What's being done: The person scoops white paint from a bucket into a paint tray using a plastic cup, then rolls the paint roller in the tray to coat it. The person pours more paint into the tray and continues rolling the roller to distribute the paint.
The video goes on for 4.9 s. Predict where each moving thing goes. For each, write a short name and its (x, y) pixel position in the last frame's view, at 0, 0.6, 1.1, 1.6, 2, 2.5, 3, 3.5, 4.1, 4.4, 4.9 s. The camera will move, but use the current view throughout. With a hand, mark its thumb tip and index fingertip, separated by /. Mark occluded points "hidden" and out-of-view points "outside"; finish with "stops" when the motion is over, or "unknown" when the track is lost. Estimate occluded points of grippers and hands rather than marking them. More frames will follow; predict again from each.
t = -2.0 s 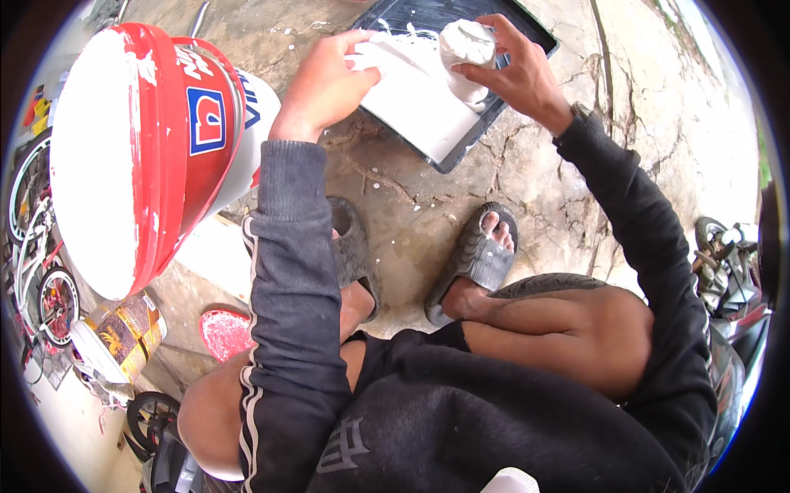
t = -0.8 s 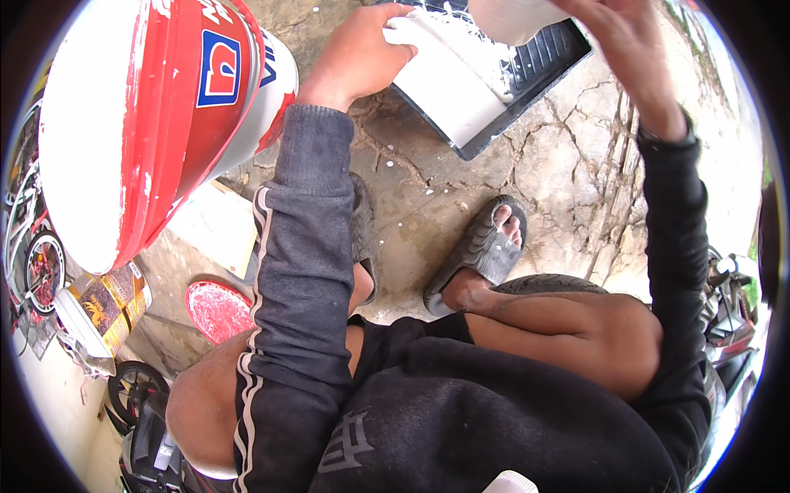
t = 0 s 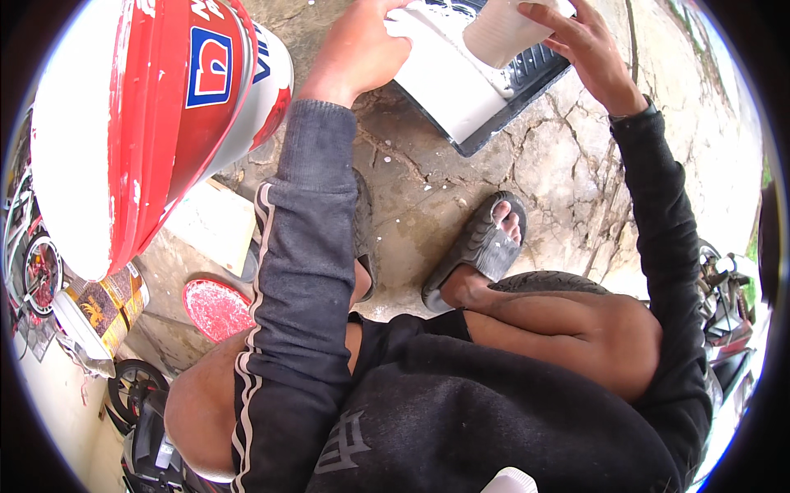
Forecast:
paint-covered plastic cup: (509, 30) (490, 40) (467, 19) (460, 5) (438, 13) (449, 17) (465, 36) (470, 56) (463, 47) (454, 53) (453, 43)
left hand: (405, 40)/(402, 2) (467, 47)/outside (485, 43)/(440, 17) (471, 32)/outside (448, 36)/(417, 4) (435, 34)/outside (428, 54)/outside (419, 72)/(467, 53) (421, 85)/(449, 78) (424, 82)/(449, 79) (396, 61)/(442, 36)
right hand: outside (477, 52)/outside (462, 50)/outside (449, 47)/outside (425, 51)/outside (484, 88)/(496, 2) (476, 104)/(462, 19) (500, 90)/(456, 27) (506, 62)/(468, 21) (484, 70)/(439, 21) (490, 108)/(463, 21)

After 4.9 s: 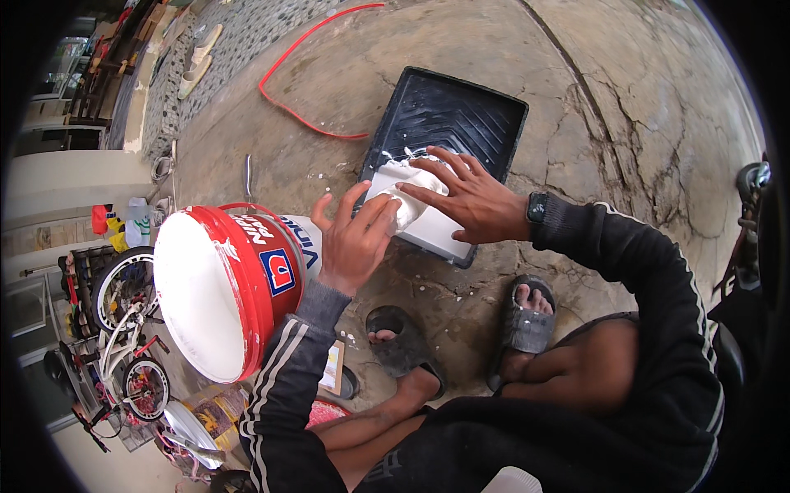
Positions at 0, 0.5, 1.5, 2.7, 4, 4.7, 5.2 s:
paint-covered plastic cup: (409, 201) (409, 201) (406, 207) (410, 215) (354, 188) (341, 191) (376, 176)
left hand: (382, 229)/(396, 204) (391, 229)/(402, 218) (394, 230)/(391, 197) (391, 243)/(398, 242) (314, 198)/(324, 170) (305, 182)/(316, 155) (355, 201)/(305, 147)
right hand: (463, 226)/(402, 187) (465, 200)/(415, 167) (453, 219)/(414, 173) (473, 197)/(421, 187) (472, 187)/(410, 165) (501, 194)/(449, 160) (515, 183)/(480, 155)

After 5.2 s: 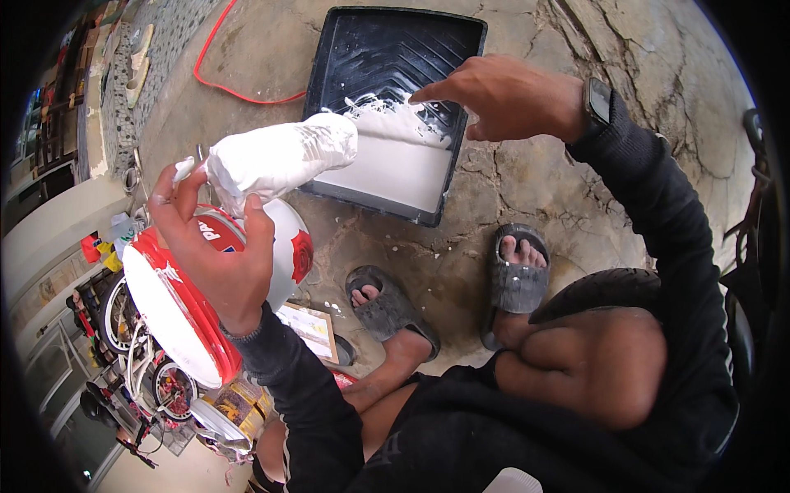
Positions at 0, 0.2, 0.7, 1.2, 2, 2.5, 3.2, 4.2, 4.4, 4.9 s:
paint-covered plastic cup: (281, 158) (322, 170) (321, 172) (360, 177) (306, 364) (288, 360) (278, 350) (289, 353) stops
left hand: (264, 194)/(192, 156) (305, 183)/(253, 150) (291, 194)/(294, 187) (371, 209)/(381, 190) (316, 376)/(315, 365) (313, 342)/(309, 336) (309, 343)/(297, 347) (359, 341)/(339, 345) (361, 345)/(340, 348) (297, 348)/(274, 337)
right hand: (476, 122)/(424, 94) (471, 128)/(415, 94) (438, 131)/(379, 78) (420, 157)/(359, 67) (442, 234)/(380, 181) (301, 349)/(270, 320) (303, 339)/(274, 317) (348, 329)/(322, 304) (344, 335)/(323, 311) (322, 319)/(305, 312)

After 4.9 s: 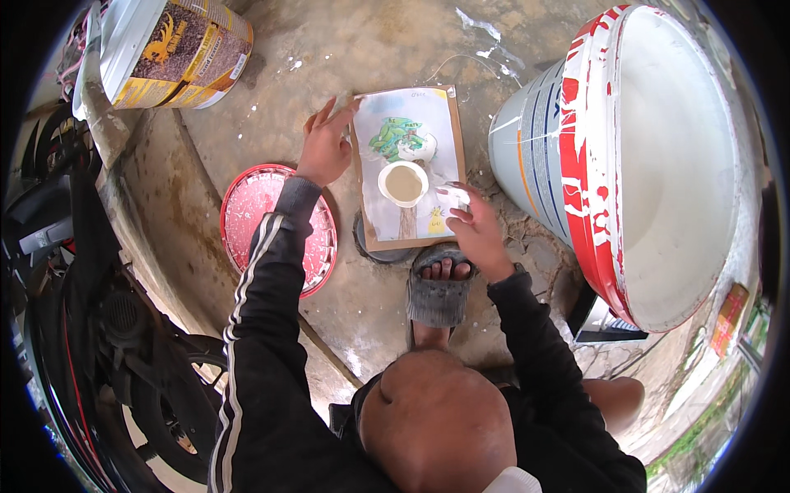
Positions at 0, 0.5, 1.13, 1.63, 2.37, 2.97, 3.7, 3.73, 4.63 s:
red plastic strip: (690, 125) (690, 125) (690, 125) (690, 125) (690, 125) (690, 125) (717, 192) (725, 203) (690, 192)
left hand: (338, 144)/(356, 104) (366, 144)/(390, 119) (347, 157)/(384, 133) (346, 149)/(372, 130) (358, 148)/(378, 129) (311, 83)/(307, 71) unknown
right hand: (450, 218)/(447, 183) (458, 194)/(446, 165) (463, 200)/(446, 171) (441, 176)/(442, 164) (434, 155)/(435, 133) (616, 246)/(620, 232) (721, 315)/(728, 308) (719, 342)/(727, 334) (633, 394)/(665, 376)

